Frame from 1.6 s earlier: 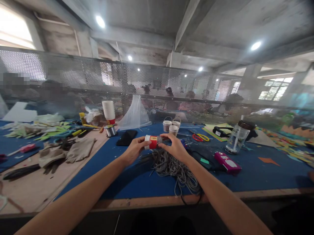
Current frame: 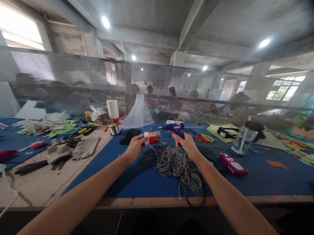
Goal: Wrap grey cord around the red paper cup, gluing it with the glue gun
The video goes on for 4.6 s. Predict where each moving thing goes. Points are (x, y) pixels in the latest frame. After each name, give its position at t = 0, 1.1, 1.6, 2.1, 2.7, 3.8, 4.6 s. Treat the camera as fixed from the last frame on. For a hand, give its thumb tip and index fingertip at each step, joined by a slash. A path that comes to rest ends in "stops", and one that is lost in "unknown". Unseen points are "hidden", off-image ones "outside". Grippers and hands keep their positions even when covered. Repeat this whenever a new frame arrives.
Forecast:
blue glue gun: (175, 128) (170, 137) stops
right hand: (172, 134)/(172, 136) (166, 141)/(170, 143) stops

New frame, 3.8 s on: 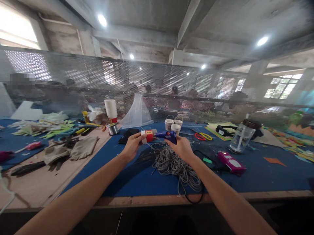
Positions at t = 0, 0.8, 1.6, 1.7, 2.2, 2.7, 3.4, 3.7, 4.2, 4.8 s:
blue glue gun: (168, 136) (169, 135) (169, 135) (169, 135) (169, 135) (167, 136) (173, 131) (177, 136) (178, 140) (184, 141)
right hand: (165, 140)/(168, 139) (165, 140)/(169, 139) (166, 139)/(169, 138) (166, 139)/(169, 138) (165, 139)/(169, 139) (164, 141)/(168, 140) (171, 134)/(172, 137) (175, 136)/(179, 143) (180, 139)/(184, 141) (158, 138)/(157, 139)

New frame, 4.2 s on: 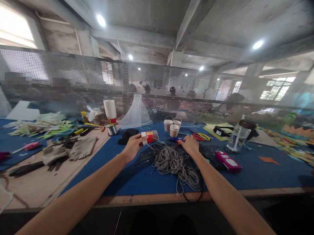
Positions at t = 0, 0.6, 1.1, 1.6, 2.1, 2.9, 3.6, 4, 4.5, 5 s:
red and white paper cup: (150, 137) (149, 137) (152, 140) (153, 141) stops
left hand: (148, 137)/(148, 135) (147, 136)/(148, 135) (151, 139)/(151, 138) (152, 140)/(153, 139) (152, 141)/(153, 140) (153, 141)/(154, 140) stops
right hand: (179, 140)/(182, 141) (157, 138)/(157, 139) (158, 136)/(158, 137) stops

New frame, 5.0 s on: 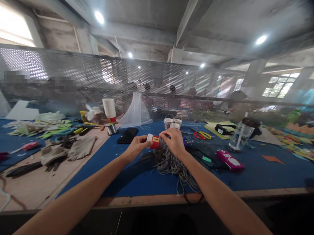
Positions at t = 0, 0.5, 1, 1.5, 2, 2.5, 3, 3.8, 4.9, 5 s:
red and white paper cup: (154, 141) (152, 138) (150, 137) (151, 136) (148, 135) stops
blue glue gun: (184, 141) (184, 141) (184, 141) (184, 141) (184, 141) (178, 138) (172, 123) (166, 131) (164, 134) (164, 134)
left hand: (153, 143)/(154, 141) (150, 139)/(152, 136) (148, 136)/(150, 135) (149, 136)/(151, 135) (147, 135)/(148, 133) stops
right hand: (159, 133)/(159, 136) (155, 139)/(157, 132) (155, 141)/(156, 130) (160, 137)/(159, 135) (178, 133)/(179, 133) (179, 139)/(184, 141) (172, 126)/(171, 131) (161, 135)/(164, 140) (160, 138)/(164, 136) (160, 138)/(164, 136)

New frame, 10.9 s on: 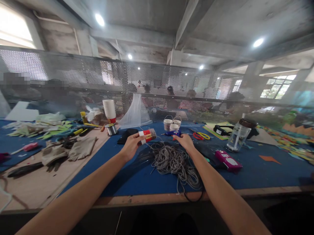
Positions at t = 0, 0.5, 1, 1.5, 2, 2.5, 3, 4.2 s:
red and white paper cup: (147, 136) (149, 137) (150, 137) (153, 140) (154, 141) stops
blue glue gun: (174, 134) (176, 138) (183, 140) stops
left hand: (146, 137)/(146, 134) (148, 137)/(148, 135) (149, 137)/(150, 135) (152, 140)/(153, 138) (153, 142)/(154, 139) (153, 143)/(154, 141) (154, 144)/(155, 142) (155, 146)/(156, 143)
right hand: (172, 135)/(176, 141) (177, 139)/(181, 140) (157, 142)/(158, 137) (158, 138)/(158, 139) stops

